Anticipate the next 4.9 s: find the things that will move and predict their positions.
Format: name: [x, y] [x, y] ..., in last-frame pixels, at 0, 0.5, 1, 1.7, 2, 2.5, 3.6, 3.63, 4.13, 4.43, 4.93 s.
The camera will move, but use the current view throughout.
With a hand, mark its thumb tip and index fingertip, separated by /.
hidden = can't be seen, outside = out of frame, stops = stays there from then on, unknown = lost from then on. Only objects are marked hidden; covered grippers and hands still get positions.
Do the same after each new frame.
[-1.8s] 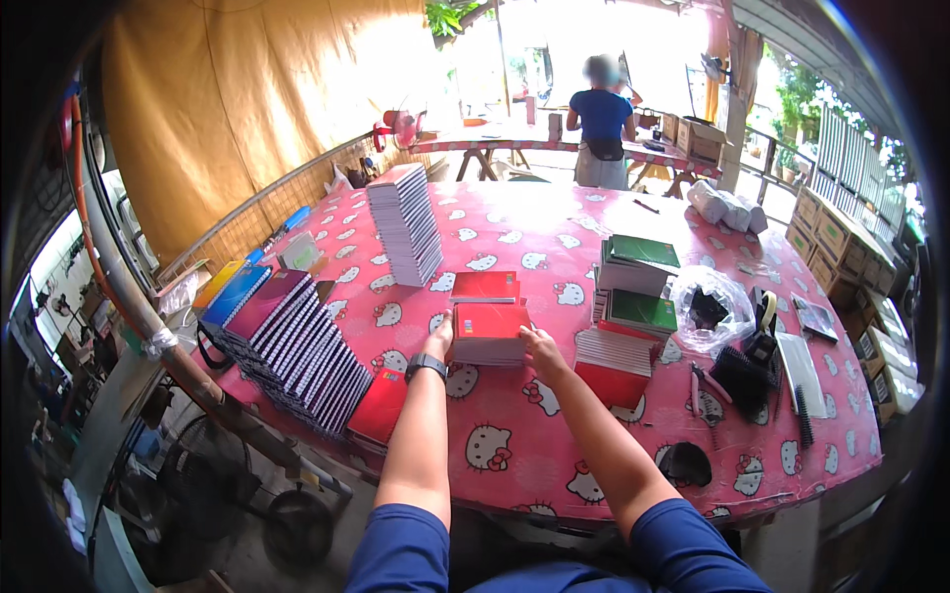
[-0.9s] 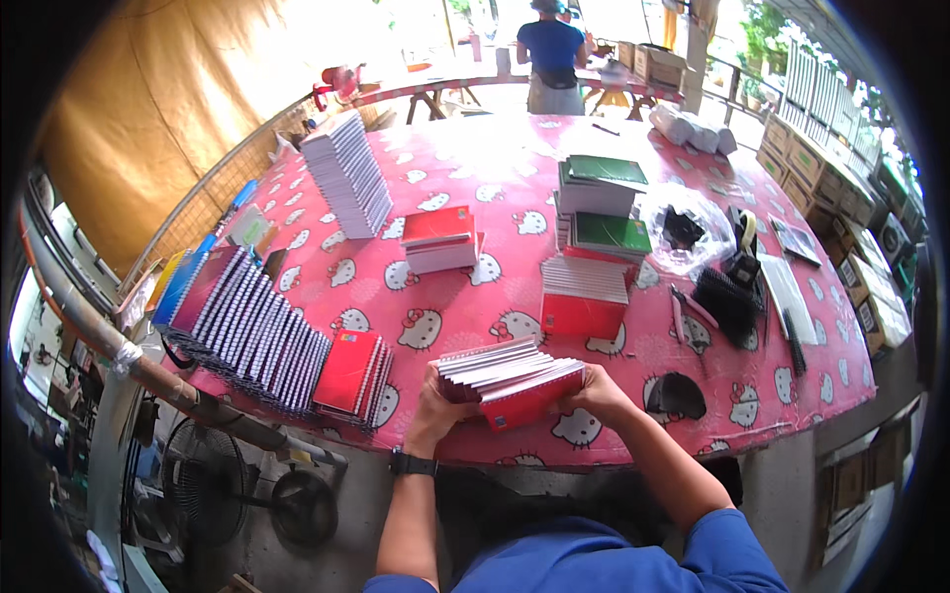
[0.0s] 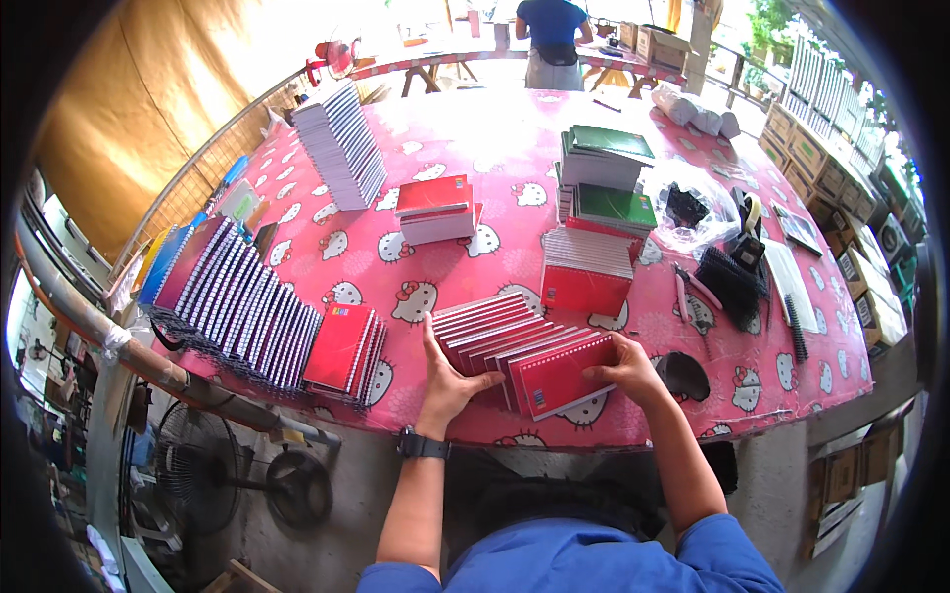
stack of red unbound notebooks: [505, 347] [499, 344] [480, 344] [496, 359] [502, 359] [525, 357] [549, 307] [553, 304] [572, 310] [560, 309] [566, 324]
small bunch of red notebooks: [564, 374] [615, 323] [593, 298] [593, 298] [593, 298] [593, 298] hidden hidden hidden hidden hidden
left hand: [505, 377]/[423, 314] [496, 377]/[407, 320] [475, 377]/[383, 329] [450, 351]/[461, 349] [463, 361]/[472, 348] [479, 369]/[487, 350] [466, 343]/[483, 327] [480, 340]/[499, 324] [547, 349]/[533, 293] [535, 353]/[521, 298] [537, 353]/[538, 318]
right hand: [583, 374]/[584, 345] [629, 329]/[638, 311] [598, 312]/[639, 288] [526, 393]/[557, 353] [527, 389]/[556, 350] [560, 374]/[564, 323] [574, 321]/[546, 273] [573, 319]/[547, 273] [599, 360]/[629, 320] [590, 344]/[604, 330] [587, 371]/[598, 361]

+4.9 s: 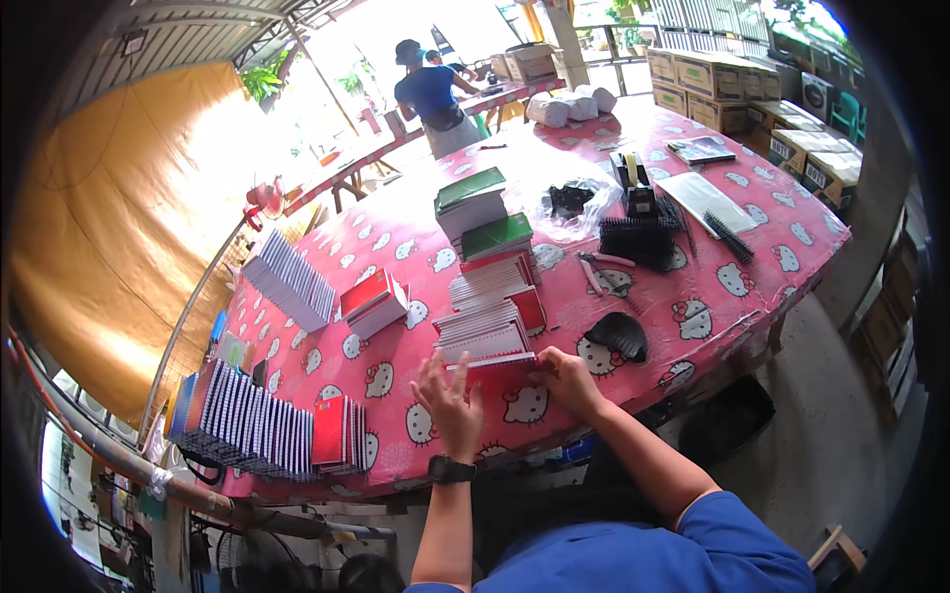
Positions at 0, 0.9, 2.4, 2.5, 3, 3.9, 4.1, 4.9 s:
red notebook: hidden hidden [494, 402] [485, 397] [474, 391] [474, 387] [474, 386] [493, 393]
left hand: [478, 380]/[461, 352] [462, 354]/[421, 333] [553, 394]/[530, 395] [541, 388]/[520, 393] [526, 378]/[512, 366] [523, 382]/[507, 350] [523, 382]/[506, 347] [520, 396]/[517, 379]
right hand: [530, 377]/[537, 365] [495, 357]/[513, 316] [659, 295]/[660, 272] [629, 282]/[626, 270] [561, 309]/[547, 291] [529, 379]/[520, 370] [529, 380]/[519, 372] [545, 385]/[550, 371]

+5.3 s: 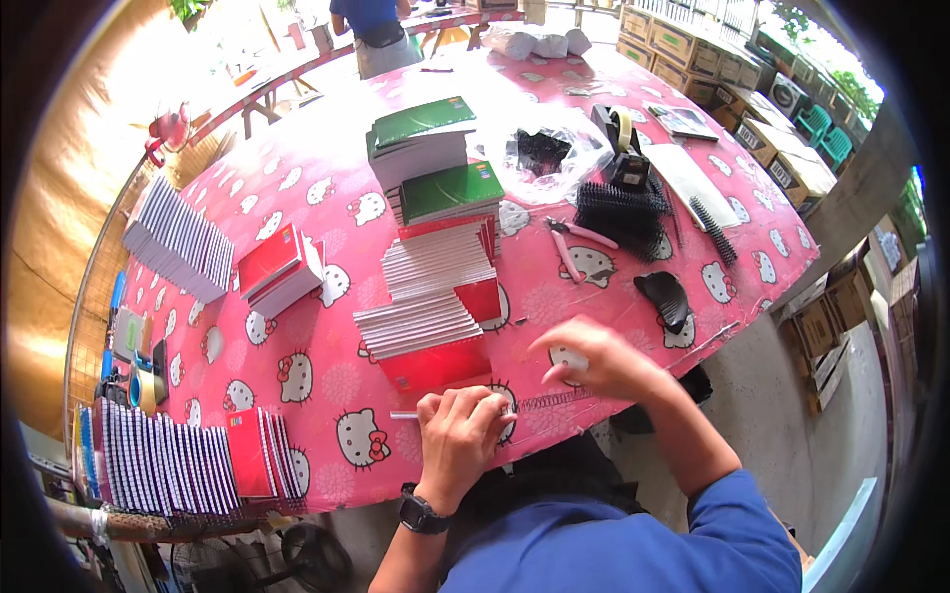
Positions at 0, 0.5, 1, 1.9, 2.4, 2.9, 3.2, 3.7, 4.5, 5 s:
red notebook: [451, 417] [444, 416] [443, 419] [452, 440] [457, 440] [463, 441] [459, 439] [467, 442] [454, 397] [417, 451]
black rubber pad: [663, 298] [636, 318] [613, 315] [535, 403] [532, 394] [531, 406] [509, 417] [504, 408] [581, 328] [596, 316]
black spiral coil: [552, 400] [544, 427] [538, 405] [539, 433] [535, 425] [518, 434] [519, 434] [520, 434] [478, 377] [447, 418]
left hand: [508, 416]/[503, 403] [513, 407]/[500, 399] [513, 409]/[506, 399] [501, 428]/[493, 413] [482, 420]/[440, 376] [468, 428]/[451, 410] [474, 430]/[451, 415] [476, 430]/[452, 415] [444, 405]/[423, 395] [455, 422]/[439, 411]
right hand: [550, 370]/[556, 351] [631, 358]/[643, 298] [610, 349]/[611, 301] [549, 415]/[522, 399] [550, 408]/[513, 398] [547, 419]/[509, 404] [528, 430]/[495, 408] [503, 443]/[475, 409] [537, 364]/[537, 323] [447, 432]/[448, 409]

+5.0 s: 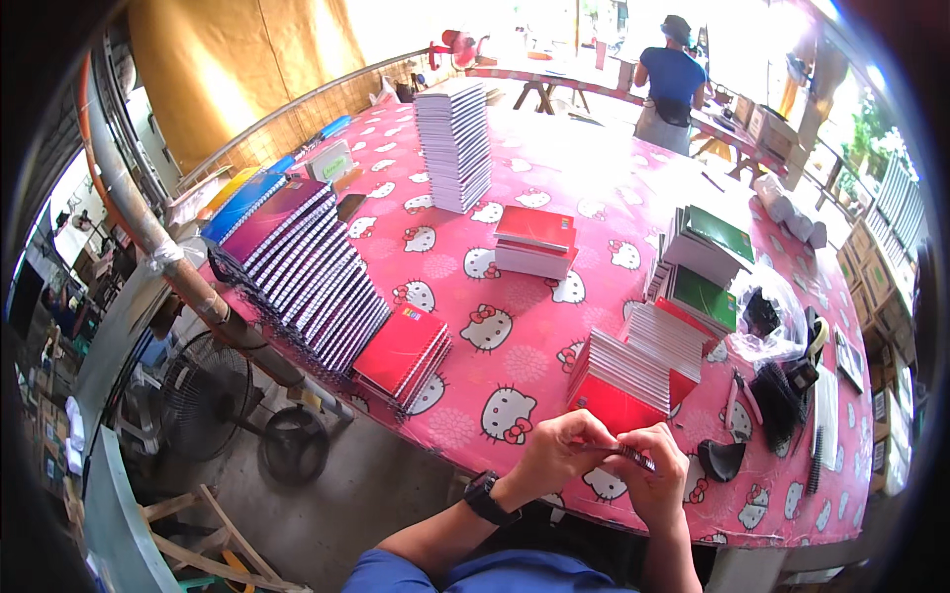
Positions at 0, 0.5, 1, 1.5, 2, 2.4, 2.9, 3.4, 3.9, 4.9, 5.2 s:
red notebook: [612, 457] [587, 455] [391, 342] [404, 344] stops
red notebook: hidden hidden hidden hidden [592, 435] [578, 442] [618, 448] [601, 445] [593, 449] stops
black spiral coil: [612, 451] [588, 445] hidden hidden hidden hidden hidden hidden hidden hidden hidden
left hand: [610, 458]/[608, 442] [596, 455]/[588, 428] [372, 355]/[343, 341] [423, 377]/[419, 352] [567, 440]/[573, 418] [559, 441]/[562, 409] [606, 445]/[629, 442] [602, 457]/[627, 450] [610, 459]/[627, 448] [624, 479]/[638, 468] [632, 486]/[640, 472]
right hand: [604, 460]/[624, 445] [590, 454]/[596, 440] [596, 448]/[600, 427] [631, 407]/[638, 392] [624, 447]/[630, 439] [621, 434]/[624, 426] [784, 415]/[787, 412] [798, 459]/[811, 442] [678, 480]/[684, 446] [638, 493]/[647, 474] [634, 498]/[646, 468]

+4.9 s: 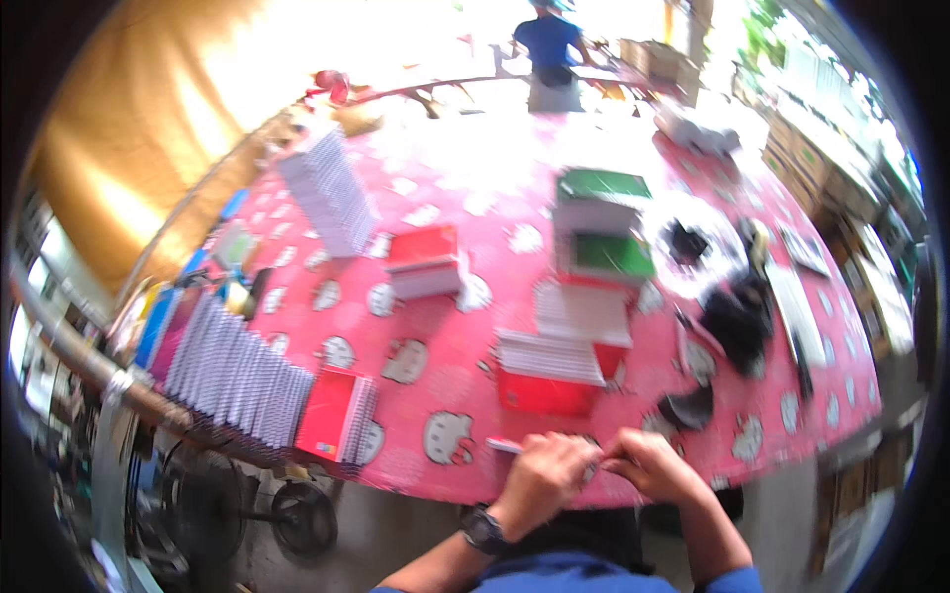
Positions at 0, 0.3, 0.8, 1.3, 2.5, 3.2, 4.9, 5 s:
red notebook: [537, 454] [543, 452] [549, 451] [546, 467] [517, 462] [517, 471] [550, 492] [550, 493]
black rubber pad: [687, 408] [687, 408] [683, 407] [622, 478] [588, 469] [574, 476] [665, 413] [665, 413]
black spiral coil: hidden hidden [617, 491] [611, 490] [574, 481] [535, 474] hidden hidden
left hand: [584, 465]/[591, 451] [596, 468]/[598, 453] [605, 471]/[597, 460] [562, 473]/[559, 464] [541, 470]/[499, 421] [533, 478]/[508, 458] [560, 452]/[562, 434] [560, 453]/[563, 434]
right hand: [605, 473]/[607, 452] [602, 478]/[605, 446] [664, 423]/[694, 391] [650, 487]/[605, 467] [613, 483]/[575, 461] [581, 487]/[561, 462] [574, 449]/[576, 433] [573, 450]/[575, 434]

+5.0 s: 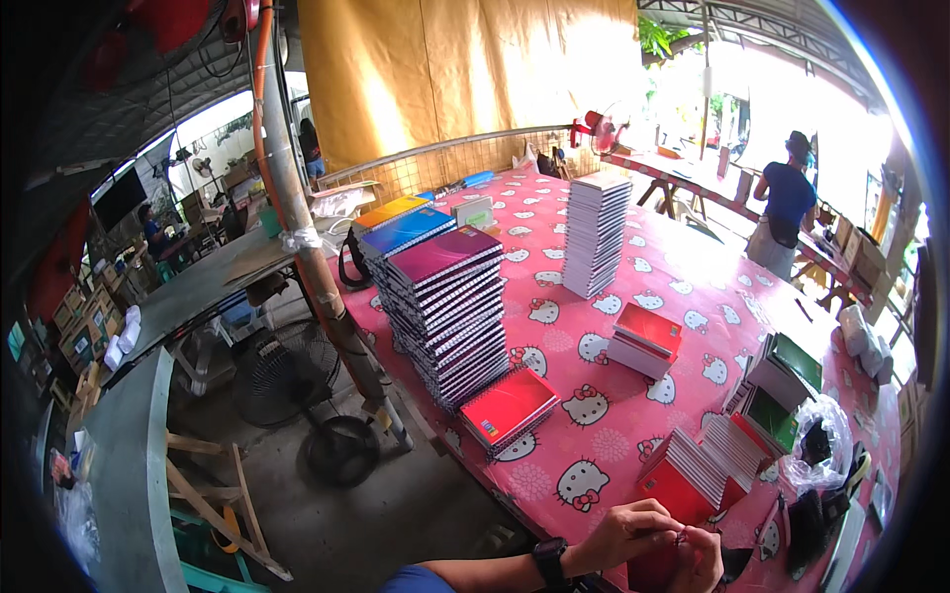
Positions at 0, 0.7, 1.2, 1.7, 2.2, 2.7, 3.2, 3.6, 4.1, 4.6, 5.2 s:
red notebook: [656, 560] [657, 560] [640, 539] [522, 409] [524, 400] stops
red notebook: hidden hidden hidden hidden hidden [676, 488] [644, 517] [644, 520] [645, 528] [642, 531] [640, 536]
black spiral coil: hidden hidden hidden hidden hidden hidden hidden hidden [805, 524] [685, 564] [672, 570]
left hand: [668, 540]/[680, 526] [666, 541]/[667, 533] [649, 509]/[652, 507] [553, 380]/[553, 373] [556, 405]/[539, 357] [678, 481]/[690, 473] [637, 515]/[645, 510] [639, 519]/[644, 512] [642, 531]/[655, 528] [644, 542]/[657, 535] [645, 546]/[657, 539]
right hand: [680, 541]/[690, 530] [671, 539]/[683, 539] [667, 552]/[702, 514] [688, 563]/[702, 547] [705, 574]/[708, 568] [755, 577]/[758, 571] [791, 528]/[811, 515] [796, 524]/[803, 528] [802, 522]/[805, 518] [675, 566]/[683, 551] [676, 575]/[671, 557]

